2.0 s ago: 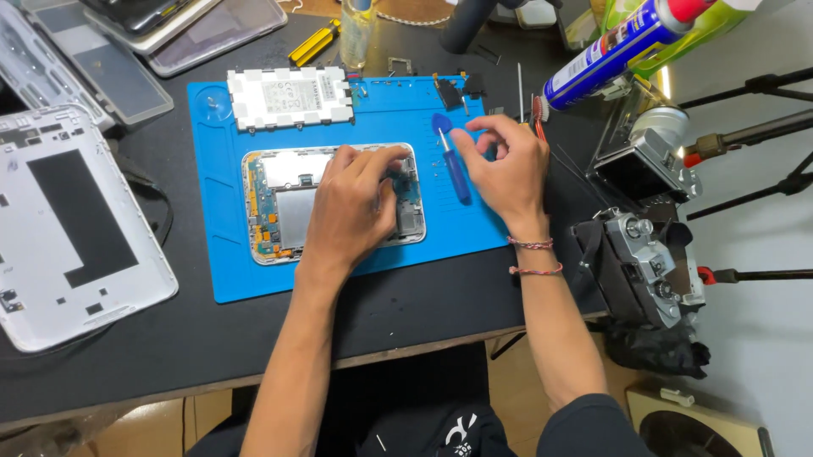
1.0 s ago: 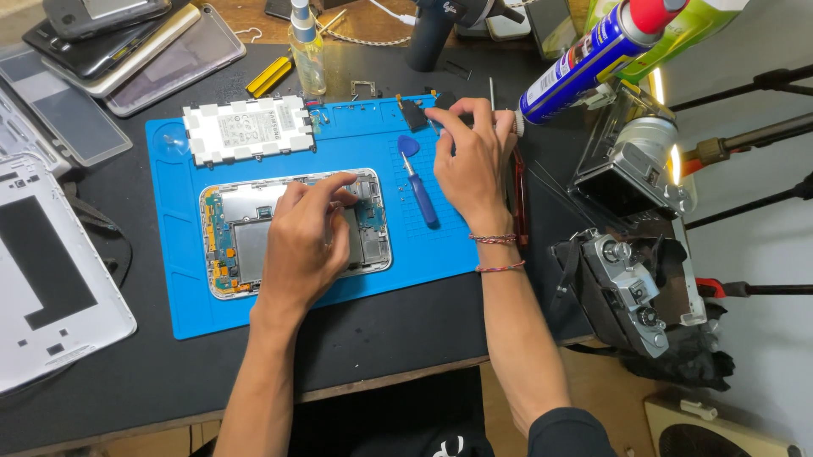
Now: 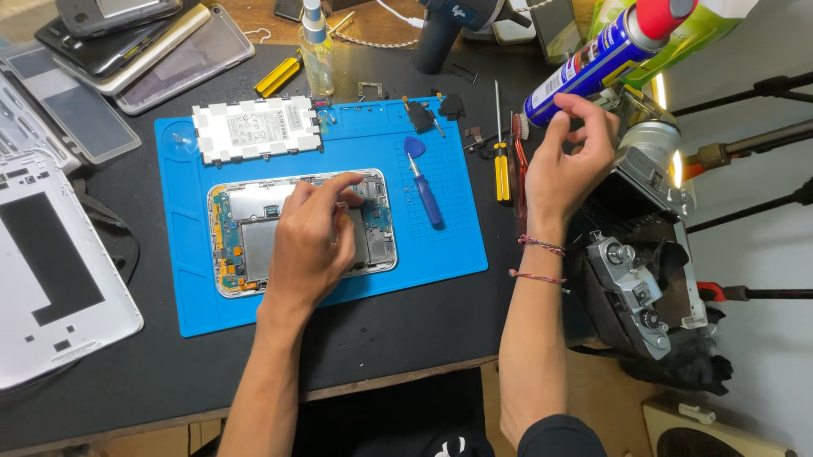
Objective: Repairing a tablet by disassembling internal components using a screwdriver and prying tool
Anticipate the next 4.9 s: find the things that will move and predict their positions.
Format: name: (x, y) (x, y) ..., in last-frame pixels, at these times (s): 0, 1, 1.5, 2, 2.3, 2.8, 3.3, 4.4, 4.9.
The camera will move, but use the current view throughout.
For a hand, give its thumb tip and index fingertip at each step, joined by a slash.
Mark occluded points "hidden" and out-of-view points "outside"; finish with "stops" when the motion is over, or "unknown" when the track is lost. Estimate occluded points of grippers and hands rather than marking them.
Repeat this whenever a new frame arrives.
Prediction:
small black precision screwdriver: (480, 142) (480, 142) (486, 147) (446, 141) (367, 203) (359, 220) hidden (378, 199) (385, 198)
left hand: (339, 210)/(361, 176) (342, 211)/(365, 181) (343, 212)/(366, 181) (344, 204)/(365, 185) (351, 206)/(351, 196) (349, 213)/(345, 207) (351, 214)/(347, 206) (334, 202)/(336, 200) (336, 197)/(338, 193)
right hand: (555, 115)/(552, 100) (494, 144)/(493, 140) (496, 144)/(493, 140) (446, 136)/(441, 139) (373, 197)/(362, 203) (355, 213)/(344, 225) (350, 218)/(346, 229) (373, 207)/(380, 195) (377, 179)/(384, 181)

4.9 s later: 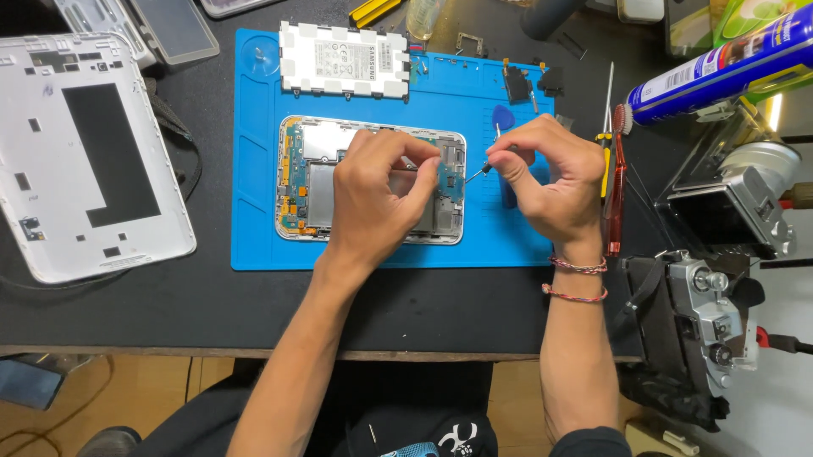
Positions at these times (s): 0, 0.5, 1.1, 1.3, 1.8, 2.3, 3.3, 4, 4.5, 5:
small black precision screwdriver: (484, 169) (477, 164) (478, 164) (478, 164) (485, 154) (505, 143) (555, 115) stops
small dark precision screwdriver: hidden hidden hidden hidden hidden hidden (626, 134) (617, 137) (536, 141) (556, 120)
left hand: (433, 157)/(438, 153) (429, 157)/(433, 154) (430, 158)/(434, 156) (430, 158)/(433, 156) (431, 160)/(435, 157) (441, 162)/(443, 161) (448, 173)/(452, 177) (450, 174)/(453, 178) (441, 170)/(445, 171) (442, 169)/(447, 168)
right hand: (489, 146)/(492, 150) (475, 145)/(479, 152) (474, 145)/(481, 153) (472, 147)/(479, 154) (470, 148)/(477, 153) (501, 137)/(502, 139) (636, 149)/(627, 143) (619, 143)/(620, 147) (548, 132)/(535, 127) (550, 126)/(557, 124)

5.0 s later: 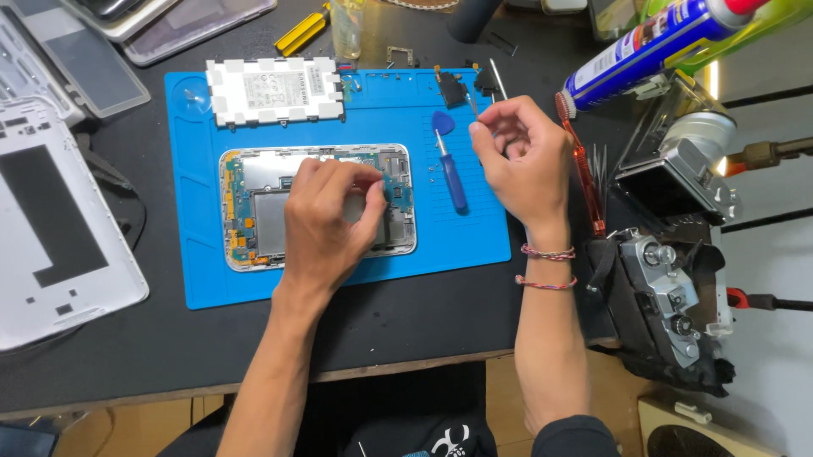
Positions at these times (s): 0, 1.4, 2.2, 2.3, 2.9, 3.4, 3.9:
blue-handled screwdriver: (452, 176) (446, 163) (427, 176) (429, 169) (429, 167) (450, 162) (443, 164)
small dark precision screwdriver: (480, 121) (503, 117) (503, 117) (503, 117) (503, 117) hidden hidden
left hand: (375, 183)/(380, 182) (353, 174)/(368, 168) (369, 186)/(378, 175) (376, 185)/(382, 179) (375, 179)/(374, 181) (354, 175)/(363, 164) (348, 177)/(360, 163)
right hand: (474, 127)/(482, 124) (426, 166)/(442, 152) (411, 181)/(416, 159) (414, 174)/(421, 155) (415, 173)/(427, 151) (431, 147)/(445, 148) (420, 151)/(436, 153)

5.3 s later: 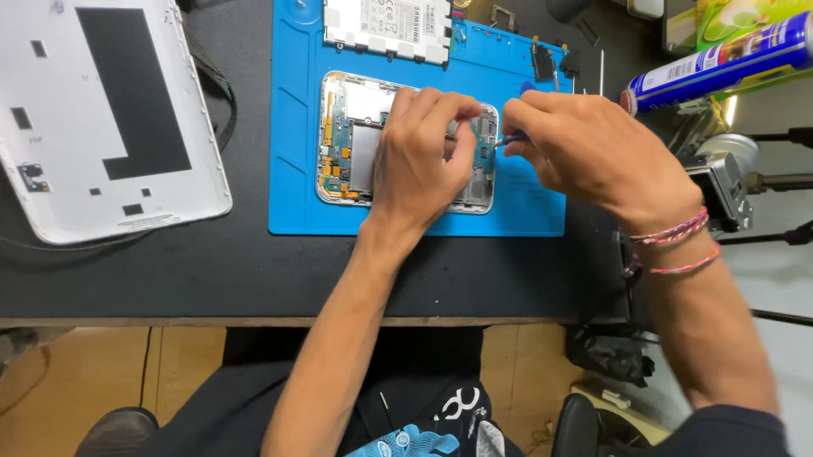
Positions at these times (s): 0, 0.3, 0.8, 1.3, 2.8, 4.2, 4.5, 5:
blue-handled screwdriver: (513, 137) (507, 143) (506, 146) (514, 143) (523, 128) (560, 130) stops
left hand: (460, 124)/(474, 115) (449, 117)/(461, 108) (445, 113)/(460, 105) (450, 119)/(464, 114) (469, 132)/(484, 124) (476, 132)/(496, 127) stops
right hand: (514, 151)/(531, 139) (514, 157)/(543, 140) (509, 130)/(571, 155) (506, 147)/(554, 161) (504, 138)/(523, 115) (563, 115)/(556, 124) stops

